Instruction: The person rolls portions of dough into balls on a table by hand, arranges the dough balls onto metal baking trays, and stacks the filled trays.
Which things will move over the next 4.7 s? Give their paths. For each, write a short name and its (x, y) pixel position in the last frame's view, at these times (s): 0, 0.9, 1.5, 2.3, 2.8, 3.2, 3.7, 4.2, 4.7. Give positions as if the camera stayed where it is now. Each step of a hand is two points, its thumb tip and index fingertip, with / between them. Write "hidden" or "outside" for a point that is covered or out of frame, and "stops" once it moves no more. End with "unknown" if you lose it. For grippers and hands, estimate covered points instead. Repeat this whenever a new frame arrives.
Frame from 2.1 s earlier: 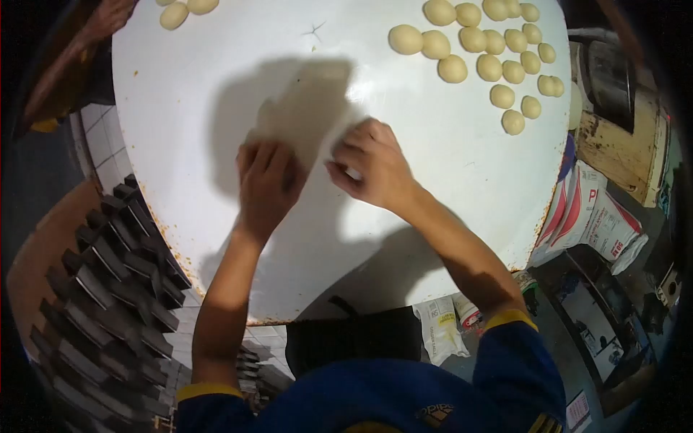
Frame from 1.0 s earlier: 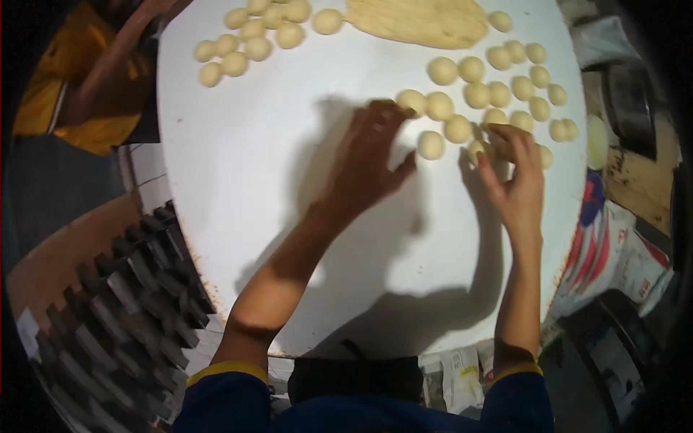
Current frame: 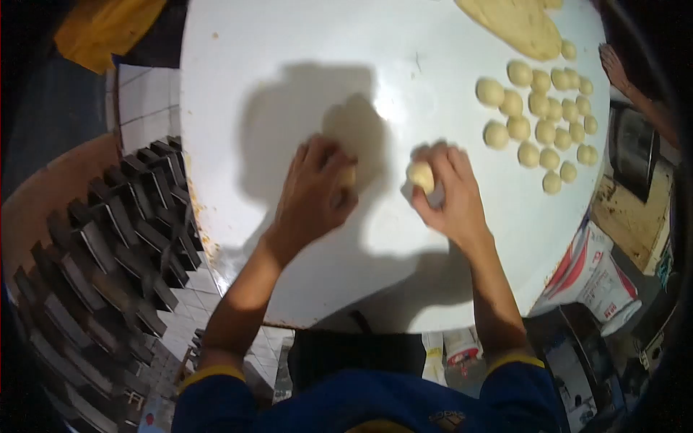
pale dough ball: (344, 176) (350, 171) (337, 143) (325, 180) (343, 134) (355, 124) (426, 123) (453, 120) (475, 119)
pale dough ball: (421, 175) (403, 165) (417, 148) (425, 189) (425, 142) (424, 146) (508, 167) (514, 158) (514, 158)
pale dough ball: hidden hidden hidden hidden hidden hidden hidden outside (367, 124)
left hand: (346, 186)/(353, 159) (377, 174)/(371, 161) (363, 144)/(356, 138) (347, 177)/(344, 170) (364, 133)/(360, 129) (381, 126)/(375, 118) (426, 146)/(449, 116) outside (366, 137)/(376, 102)
right hand: (419, 187)/(419, 158) (379, 168)/(388, 166) (392, 146)/(403, 149) (401, 181)/(411, 182) (402, 141)/(413, 145) (401, 146)/(414, 149) (508, 181)/(528, 165) (477, 70)/(495, 45) (428, 164)/(432, 127)

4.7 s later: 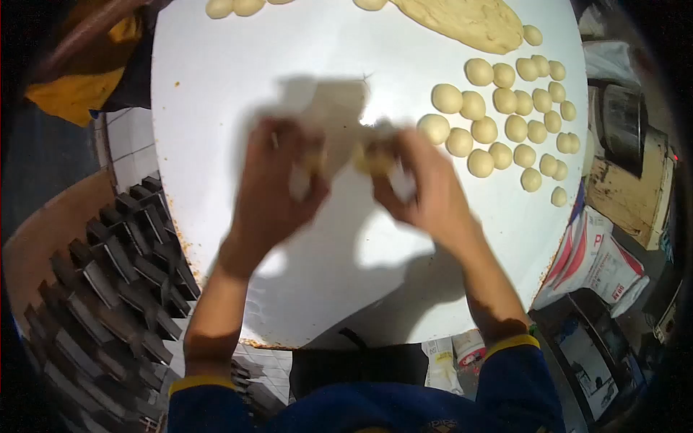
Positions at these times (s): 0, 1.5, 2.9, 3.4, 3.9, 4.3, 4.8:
pale dough ball: (311, 160) (298, 181) (325, 205) (310, 203) (409, 62) stops
pale dough ball: (375, 159) (399, 186) (386, 202) (406, 191) (446, 70) stops
pale dough ball: hidden hidden hidden (349, 7) (349, 7) (354, 5) (331, 215)
pale dough ball: hidden hidden hidden outside outside outside (380, 213)
left hand: (313, 171)/(315, 138) (321, 196)/(312, 186) (342, 204)/(339, 198) (314, 212)/(319, 188) (410, 85)/(423, 51) (374, 15)/outside (349, 227)/(350, 207)
right hand: (377, 189)/(376, 152) (378, 183)/(391, 186) (361, 208)/(370, 207) (401, 215)/(396, 197) (465, 78)/(470, 52) outside (362, 233)/(362, 209)

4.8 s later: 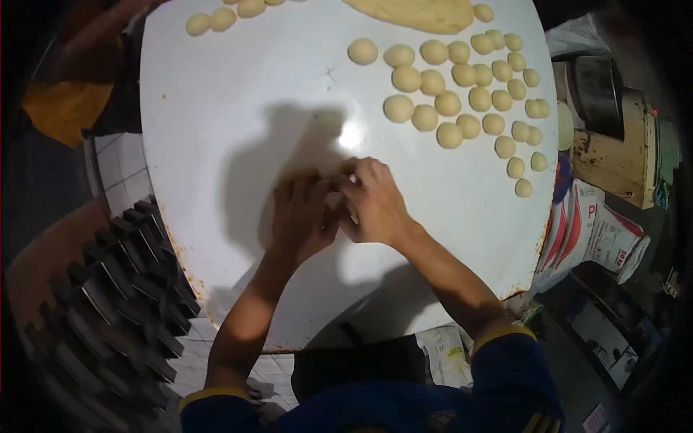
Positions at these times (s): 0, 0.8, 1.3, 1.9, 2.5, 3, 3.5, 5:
pale dough ball: (312, 201) (286, 234) (304, 206) (299, 198) (299, 166) (325, 116) (339, 99) (339, 99)
pale dough ball: (357, 193) (387, 224) (358, 204) (357, 193) (359, 165) (386, 105) hidden hidden
pale dough ball: (197, 24) (197, 24) (197, 24) (197, 24) (197, 24) (197, 24) (197, 23) (299, 232)
pale dough ball: (222, 18) (222, 18) (222, 18) (222, 18) (222, 18) (222, 18) (218, 19) (394, 230)
left hand: (330, 211)/(328, 190) (299, 231)/(296, 223) (322, 206)/(319, 200) (312, 199)/(309, 194) (318, 169)/(314, 165) (326, 135)/(340, 104) (201, 30)/(198, 4) (311, 228)/(304, 221)
right hand: (342, 214)/(339, 189) (364, 222)/(371, 217) (333, 209)/(340, 205) (331, 202)/(340, 199) (336, 170)/(344, 171) (384, 119)/(380, 97) (232, 10)/(228, 5) (373, 229)/(383, 226)

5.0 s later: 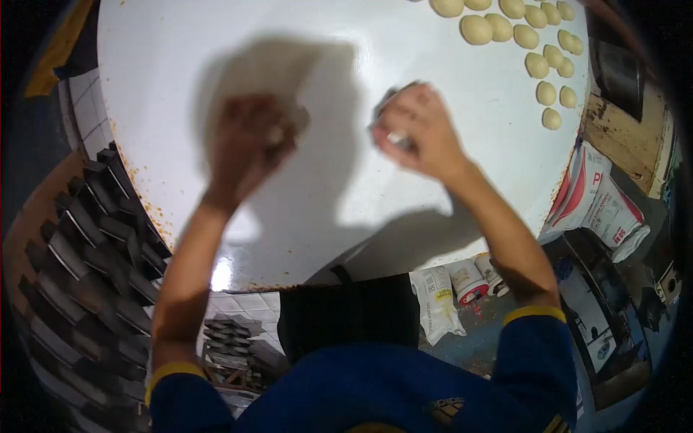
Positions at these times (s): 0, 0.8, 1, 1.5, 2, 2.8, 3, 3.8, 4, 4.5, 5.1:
pale dough ball: (273, 131) (288, 74) (257, 107) (298, 82) (261, 74) (274, 66) outside outside stops
pale dough ball: (401, 132) (380, 67) (414, 99) (373, 87) (402, 73) (410, 81) outside outside stops
pale dough ball: hidden hidden hidden hidden hidden hidden hidden outside (261, 56) (251, 115) (254, 98)
pale dough ball: hidden hidden hidden hidden hidden hidden hidden outside (366, 68) (378, 111) (369, 96)
left hand: (288, 125)/(279, 115) (313, 73)/(305, 65) (274, 100)/(268, 94) (324, 88)/(321, 79) (280, 69)/(278, 61) (270, 90)/(286, 54) outside outside (290, 89)/(296, 49) (284, 129)/(278, 116) (289, 100)/(279, 92)
right hand: (374, 127)/(387, 124) (348, 65)/(360, 63) (384, 91)/(398, 91) (337, 87)/(350, 88) (381, 64)/(394, 70) (413, 103)/(402, 72) outside outside (354, 84)/(354, 61) (349, 127)/(358, 120) (338, 109)/(352, 109)

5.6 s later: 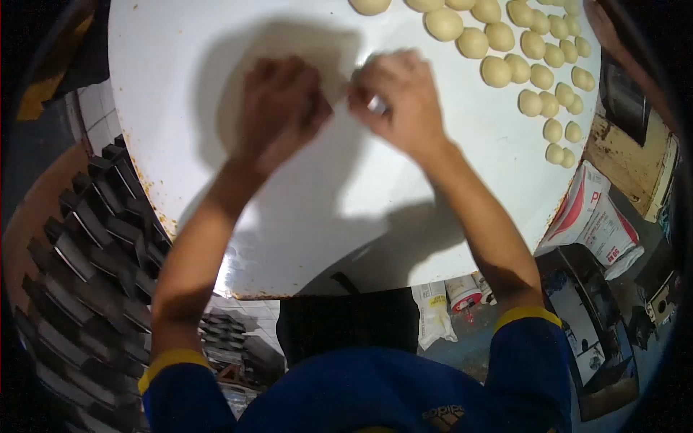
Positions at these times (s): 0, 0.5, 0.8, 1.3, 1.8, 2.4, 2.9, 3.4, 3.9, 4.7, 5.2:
square metal baking tray: hidden hidden hidden hidden hidden (393, 233) (393, 233) (398, 272) (422, 408) (438, 341) (328, 227)
pale dough ball: (292, 100) (258, 120) (257, 120) (276, 109) outside stops
pale dough ball: (388, 95) (421, 120) (427, 122) (416, 104) outside stops
left hand: (314, 96)/(310, 90) (273, 111)/(267, 107) (270, 110)/(265, 102) (273, 123)/(287, 86) (301, 42)/outside (338, 297)/(339, 295) (289, 269)/(290, 261) (319, 287)/(329, 279) (379, 353)/(383, 331) (300, 384)/(303, 342) (224, 296)/(191, 272)
right hand: (356, 96)/(371, 101) (396, 108)/(406, 110) (400, 110)/(415, 113) (420, 106)/(411, 79) outside (399, 287)/(390, 284) (339, 220)/(328, 218) (380, 295)/(380, 296) outside outside/(504, 422) (432, 315)/(443, 294)

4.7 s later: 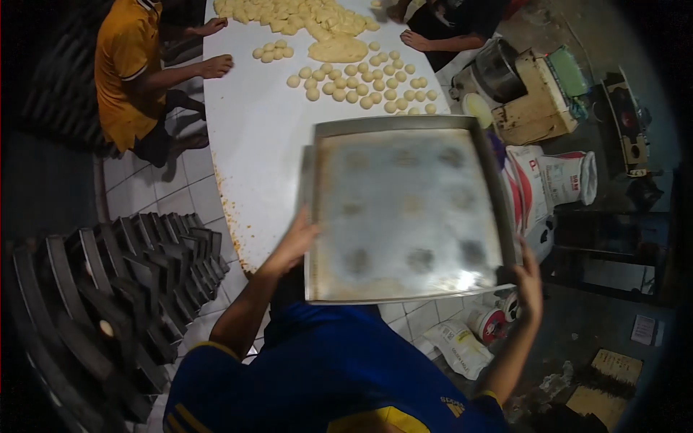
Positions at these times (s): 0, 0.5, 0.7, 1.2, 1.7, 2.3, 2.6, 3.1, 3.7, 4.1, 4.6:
square metal baking tray: (406, 211) (323, 205) stops
pale dough ball: (352, 96) (352, 96) (352, 96) (349, 95) (331, 163) (321, 168) stops
pale dough ball: (376, 97) (376, 97) (376, 97) (376, 97) (376, 97) (376, 97) (376, 97) (376, 97) (376, 97) (376, 97) (392, 106)
pale dough ball: (339, 94) (339, 94) (339, 94) (335, 90) (282, 166) (280, 176) stops
pale dough ball: (366, 103) (366, 103) (366, 103) (366, 103) (366, 103) (366, 103) (366, 103) (366, 103) (366, 103) (366, 103) (366, 143)
pale dough ball: (313, 94) (313, 94) (313, 94) (313, 94) (313, 94) (313, 94) (314, 94) (310, 131) (286, 213) (292, 203) (292, 203)
pale dough ball: (329, 89) (329, 89) (329, 89) (329, 89) (329, 89) (329, 89) (329, 89) (346, 120) (331, 209) stops
left hand: (321, 232)/(318, 206) (266, 229)/(250, 204) (317, 140)/(310, 117) (338, 94)/(344, 83) (287, 171)/(284, 156) (299, 175)/(292, 152) (319, 103)/(317, 89) (313, 135)/(314, 122) (301, 224)/(292, 198) (349, 143)/(347, 120) (372, 105)/(374, 93)
right hand: (512, 271)/(519, 238) (410, 233)/(407, 216) (401, 147)/(402, 136) (352, 100)/(352, 92) (331, 163)/(329, 154) (319, 162)/(316, 145) (327, 92)/(327, 80) (347, 126)/(341, 119) (331, 226)/(320, 206) (370, 115)/(370, 103) (382, 98)/(380, 92)

